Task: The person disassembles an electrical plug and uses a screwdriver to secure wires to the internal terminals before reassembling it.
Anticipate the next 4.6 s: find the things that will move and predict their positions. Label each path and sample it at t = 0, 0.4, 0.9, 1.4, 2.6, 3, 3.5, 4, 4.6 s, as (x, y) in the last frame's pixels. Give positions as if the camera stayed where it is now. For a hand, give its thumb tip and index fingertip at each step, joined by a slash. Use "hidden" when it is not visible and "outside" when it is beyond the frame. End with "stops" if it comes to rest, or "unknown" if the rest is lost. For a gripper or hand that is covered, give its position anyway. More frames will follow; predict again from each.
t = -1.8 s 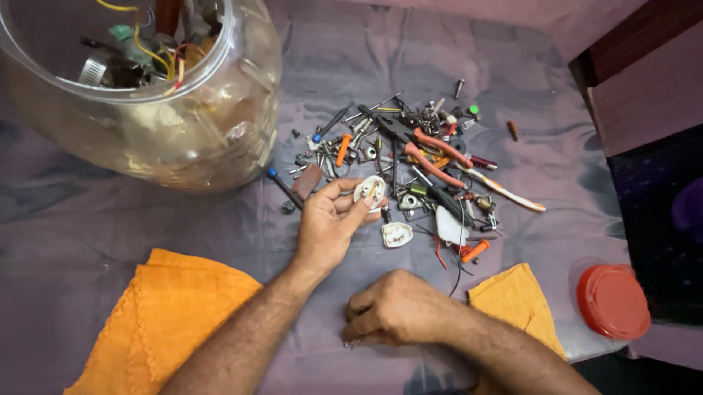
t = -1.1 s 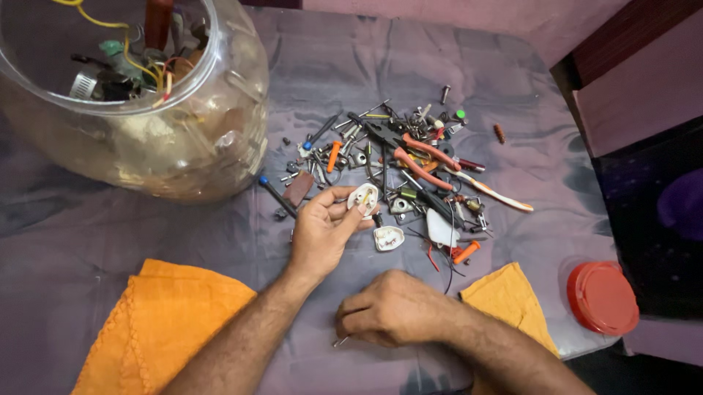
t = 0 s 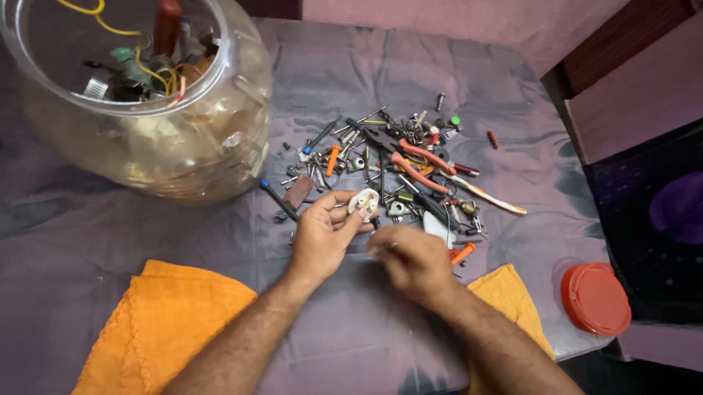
small dark screwdriver: (395, 251) (413, 222) (415, 228) (414, 227) (402, 217) (401, 221) (401, 227) (401, 223) hidden
left hand: (362, 210)/(365, 196) (369, 219)/(372, 205) (372, 222)/(375, 205) (372, 222)/(372, 203) (370, 224)/(369, 203) (371, 225)/(371, 205) (369, 224)/(369, 205) (369, 223)/(369, 205) (356, 210)/(355, 194)
right hand: (379, 248)/(374, 244) (394, 217)/(406, 213) (391, 217)/(408, 215) (388, 217)/(405, 213) (387, 210)/(392, 211) (387, 211)/(392, 212) (386, 219)/(394, 212) (385, 215)/(392, 210) (402, 213)/(402, 203)

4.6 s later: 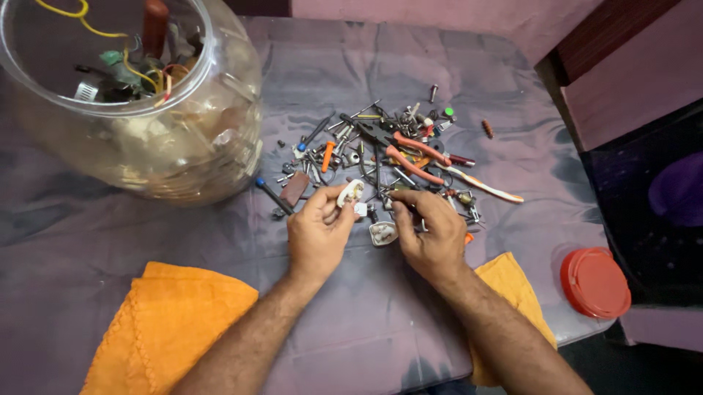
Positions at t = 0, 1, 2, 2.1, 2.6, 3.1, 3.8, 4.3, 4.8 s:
white plug base with yellow wire: (350, 194) (352, 196) (354, 198) (355, 198) (357, 199) (359, 199) stops
right hand: (396, 204)/(397, 194) (380, 209)/(386, 200) (377, 211)/(382, 199) (378, 211)/(381, 199) (375, 212)/(377, 196) (381, 208)/(372, 204) (379, 210)/(377, 195) (382, 210)/(379, 198) (383, 208)/(372, 204)

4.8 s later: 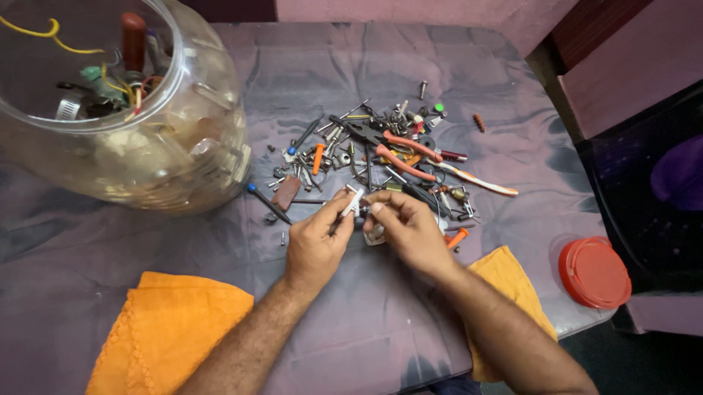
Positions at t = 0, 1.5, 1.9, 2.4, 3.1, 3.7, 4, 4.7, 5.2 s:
right hand: (374, 206)/(363, 203) (374, 204)/(362, 206) (378, 205)/(364, 210) (377, 206)/(364, 213) (374, 210)/(371, 199) (376, 210)/(372, 198) (377, 207)/(367, 208) (379, 206)/(379, 193) (377, 207)/(378, 194)

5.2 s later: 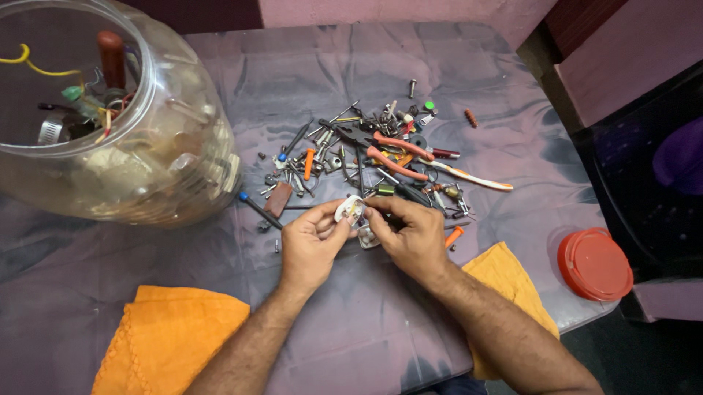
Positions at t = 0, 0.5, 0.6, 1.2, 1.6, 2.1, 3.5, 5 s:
right hand: (369, 212)/(370, 199) (365, 214)/(369, 202) (366, 212)/(369, 203) (368, 214)/(375, 202) (366, 215)/(376, 202) (367, 217)/(374, 206) (375, 213)/(378, 191) (453, 163)/(456, 161)

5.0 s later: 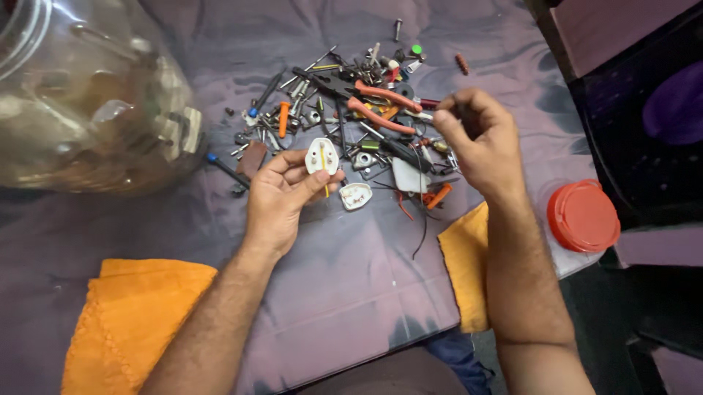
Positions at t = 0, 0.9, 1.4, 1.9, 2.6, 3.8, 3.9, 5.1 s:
small dark screwdriver: hidden hidden (456, 148) (452, 157) (391, 204) (410, 188) (405, 190) (401, 199)
short black wire: (387, 188) (387, 188) (430, 174) (415, 172) (363, 219) (365, 179) (362, 180) (349, 182)
left hand: (323, 173)/(318, 155) (324, 176)/(317, 156) (324, 175)/(319, 155) (323, 171)/(316, 148) (327, 183)/(322, 139) stops
right hand: (442, 111)/(446, 109) (410, 195)/(433, 181) (436, 169)/(445, 155) (416, 181)/(428, 166) (369, 243)/(348, 192) (372, 186)/(373, 170) (372, 186)/(372, 171) (370, 189)/(372, 178)

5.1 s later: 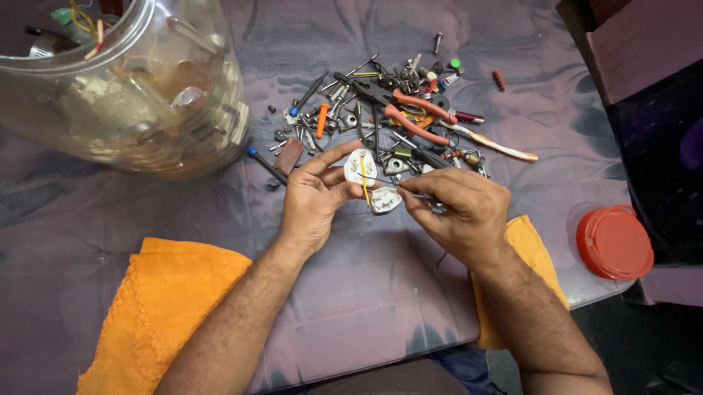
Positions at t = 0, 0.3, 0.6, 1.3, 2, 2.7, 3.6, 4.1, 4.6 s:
right hand: (405, 192)/(408, 182) (407, 189)/(409, 179) (407, 191)/(406, 178) (402, 192)/(399, 171) (386, 194)/(390, 182) (383, 193)/(386, 180) (381, 192)/(386, 177) (390, 190)/(392, 174) (385, 191)/(386, 176)

